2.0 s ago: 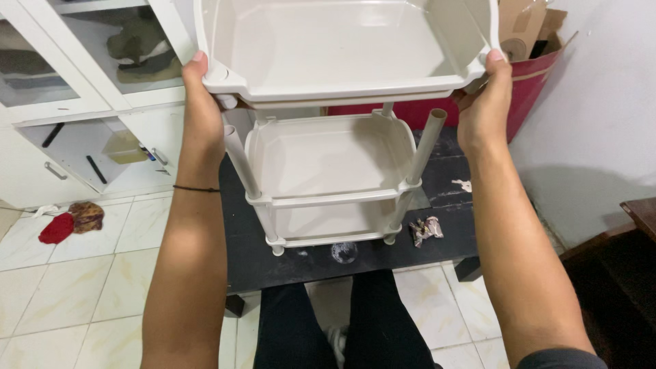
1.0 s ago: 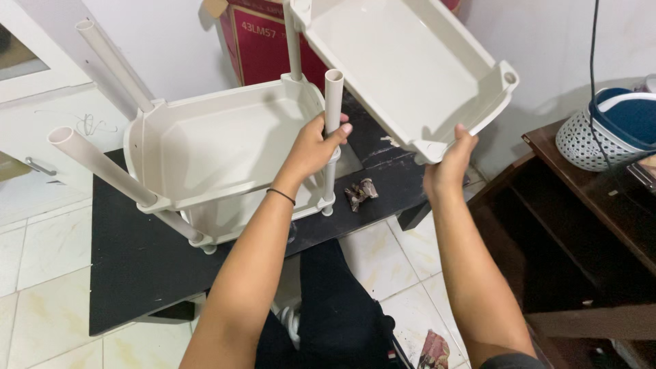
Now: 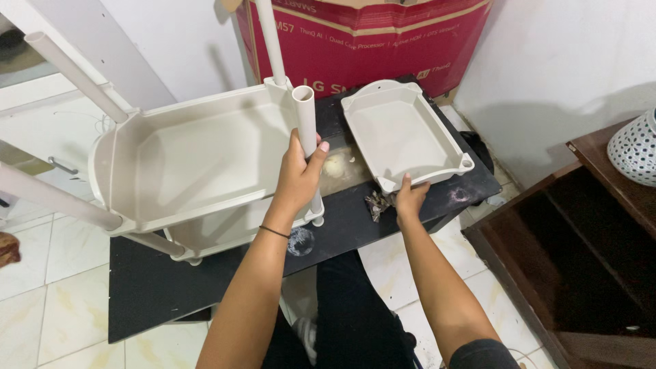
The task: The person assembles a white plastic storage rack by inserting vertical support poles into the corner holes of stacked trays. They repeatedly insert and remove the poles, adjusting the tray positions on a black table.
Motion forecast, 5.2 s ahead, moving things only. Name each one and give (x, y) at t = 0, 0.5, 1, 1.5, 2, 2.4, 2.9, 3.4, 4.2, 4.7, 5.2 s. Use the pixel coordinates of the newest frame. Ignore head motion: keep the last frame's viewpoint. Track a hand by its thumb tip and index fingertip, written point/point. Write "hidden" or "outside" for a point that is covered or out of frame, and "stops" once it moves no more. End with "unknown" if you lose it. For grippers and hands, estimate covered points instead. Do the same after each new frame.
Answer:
white two-tier plastic rack: (205, 169) (207, 171) (205, 172) (202, 179) (192, 192) (192, 192) (203, 173) (204, 172) (200, 177) (206, 175) (206, 175)
white plastic pole: (308, 131) (312, 128) (312, 127) (308, 131) (304, 137) (304, 127) (307, 120) (309, 121) (296, 115) (376, 114) (385, 142)
left hand: (325, 145)/(317, 141) (329, 149)/(321, 137) (329, 151)/(322, 140) (321, 160)/(307, 136) (179, 173)/(171, 152) (230, 192)/(227, 174) (315, 138)/(312, 118) (332, 111)/(324, 134) (300, 98)/(297, 93) (382, 136)/(354, 110) (383, 176)/(376, 161)
right hand: (407, 175)/(426, 179) (383, 205)/(404, 196) (381, 217)/(389, 211) (375, 213)/(386, 207) (335, 173)/(330, 155) (296, 137)/(297, 132) (307, 163)/(320, 139) (306, 164)/(304, 158) (310, 172)/(326, 140) (384, 155)/(391, 144) (391, 162)/(399, 159)

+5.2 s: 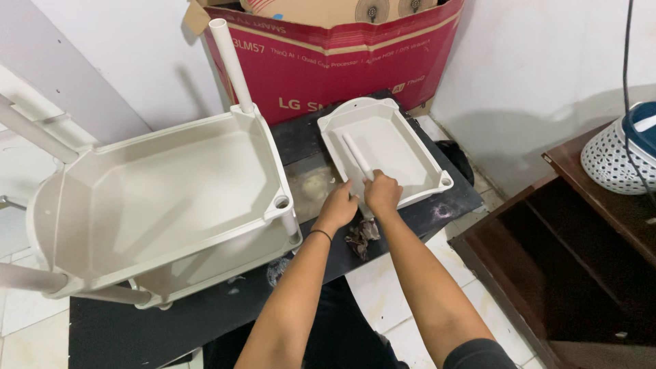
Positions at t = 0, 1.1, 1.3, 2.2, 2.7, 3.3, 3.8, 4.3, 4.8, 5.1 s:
white two-tier plastic rack: (164, 210) (164, 210) (164, 210) (164, 210) (179, 222) (174, 220) (180, 214) (174, 208) stops
white plastic pole: (359, 160) hidden hidden (353, 181) stops
white plastic pole: (26, 278) (26, 278) (26, 278) (30, 241) (39, 246) (5, 240) (153, 170) (356, 117) (365, 169) (363, 171)
left hand: (357, 196)/(349, 180) (331, 196)/(334, 177) (270, 193)/(276, 182) (74, 248)/(80, 241) (67, 257)/(78, 242) (46, 228)/(48, 238) (150, 188)/(166, 169) (293, 165)/(281, 150) (301, 179)/(290, 154) (299, 182)/(290, 154)
right hand: (365, 180)/(374, 176) (321, 163)/(323, 160) (290, 152)/(292, 149) (225, 186)/(216, 168) (112, 291)/(137, 275) (111, 279)/(118, 259) (193, 213)/(194, 203) (361, 153)/(371, 150) (373, 183)/(382, 186) (372, 187)/(381, 187)

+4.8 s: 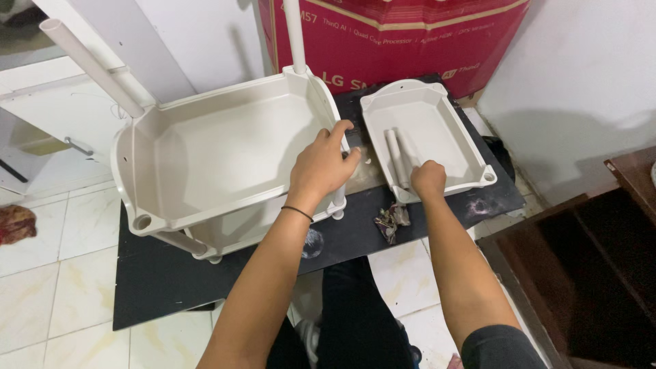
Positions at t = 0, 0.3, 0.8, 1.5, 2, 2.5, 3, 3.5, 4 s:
white two-tier plastic rack: (231, 164) (231, 163) (236, 164) (226, 147) (230, 139) (228, 142) (231, 138) (217, 138) (221, 136)
white plastic pole: (294, 31) (294, 31) (294, 31) (294, 31) (294, 31) (294, 31) (294, 31) (294, 31) (306, 122)
left hand: (357, 152)/(348, 125) (356, 155)/(348, 126) (356, 166)/(328, 127) (225, 209)/(246, 183) (198, 195)/(216, 179) (232, 199)/(237, 174) (292, 176)/(282, 152) (294, 183)/(277, 174) (286, 194)/(281, 173)
right hand: (416, 169)/(425, 173) (415, 172)/(424, 174) (371, 126)/(370, 121) (315, 152)/(316, 115) (312, 161)/(314, 131) (304, 177)/(307, 154) (301, 182)/(303, 156) (311, 148)/(304, 119) (268, 126)/(278, 134)

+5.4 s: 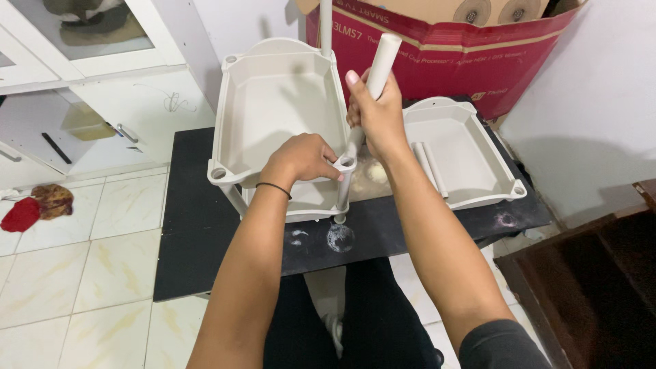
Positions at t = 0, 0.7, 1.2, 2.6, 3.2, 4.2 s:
white two-tier plastic rack: (281, 125) (288, 125) (280, 127) (276, 139) (274, 148) (275, 150)
white plastic pole: (372, 90) (430, 135) (449, 160) (461, 168) stops
white plastic pole: (326, 24) (326, 24) (326, 24) (326, 24) (326, 24) (375, 116)
left hand: (337, 183)/(335, 165) (364, 145)/(344, 112) (361, 150)/(360, 137) (270, 182)/(294, 160) (316, 183)/(328, 161) (360, 164)/(356, 162)
right hand: (354, 79)/(364, 86) (426, 147)/(427, 138) (449, 177)/(454, 160) (375, 121)/(394, 95) (366, 151)/(373, 136) (358, 112)/(370, 119)

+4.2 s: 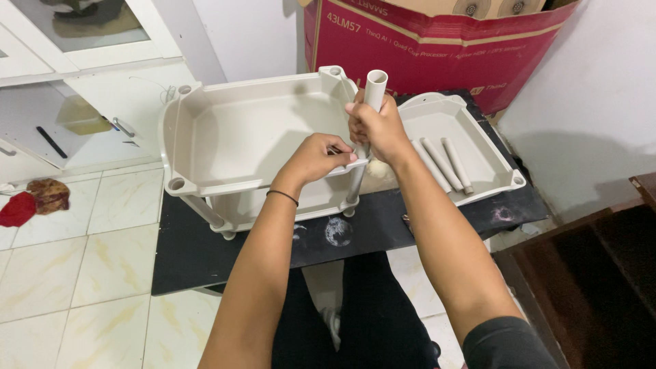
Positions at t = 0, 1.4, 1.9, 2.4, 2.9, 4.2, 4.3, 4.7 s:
white plastic pole: (370, 111) (371, 107) (371, 104) (372, 100) (389, 89) (446, 163) stops
left hand: (354, 160)/(350, 158) (353, 157)/(351, 155) (354, 157)/(350, 156) (360, 153)/(349, 158) (354, 135)/(343, 156) (432, 212)/(441, 192) (430, 217)/(437, 197) (414, 206)/(416, 187)
right hand: (350, 107)/(363, 114) (348, 96)/(363, 110) (346, 93)/(364, 110) (354, 82)/(363, 102) (382, 101)/(385, 66) (459, 179)/(467, 165) (452, 180)/(457, 166) (433, 181)/(441, 170)

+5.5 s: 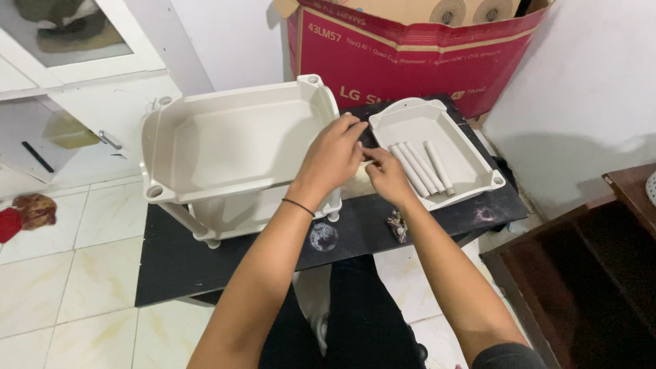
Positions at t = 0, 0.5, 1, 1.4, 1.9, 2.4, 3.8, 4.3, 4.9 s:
left hand: (357, 145)/(363, 126) (340, 179)/(326, 170) (332, 174)/(323, 168) (333, 174)/(322, 170) (333, 176)/(322, 170) (336, 182)/(321, 173) stops
right hand: (370, 166)/(362, 149) (337, 175)/(333, 158) (330, 174)/(330, 167) (332, 169)/(335, 163) (337, 168)/(337, 162) (324, 185)/(323, 185) (328, 180)/(325, 182) (330, 178)/(329, 179) (326, 186)/(325, 186)

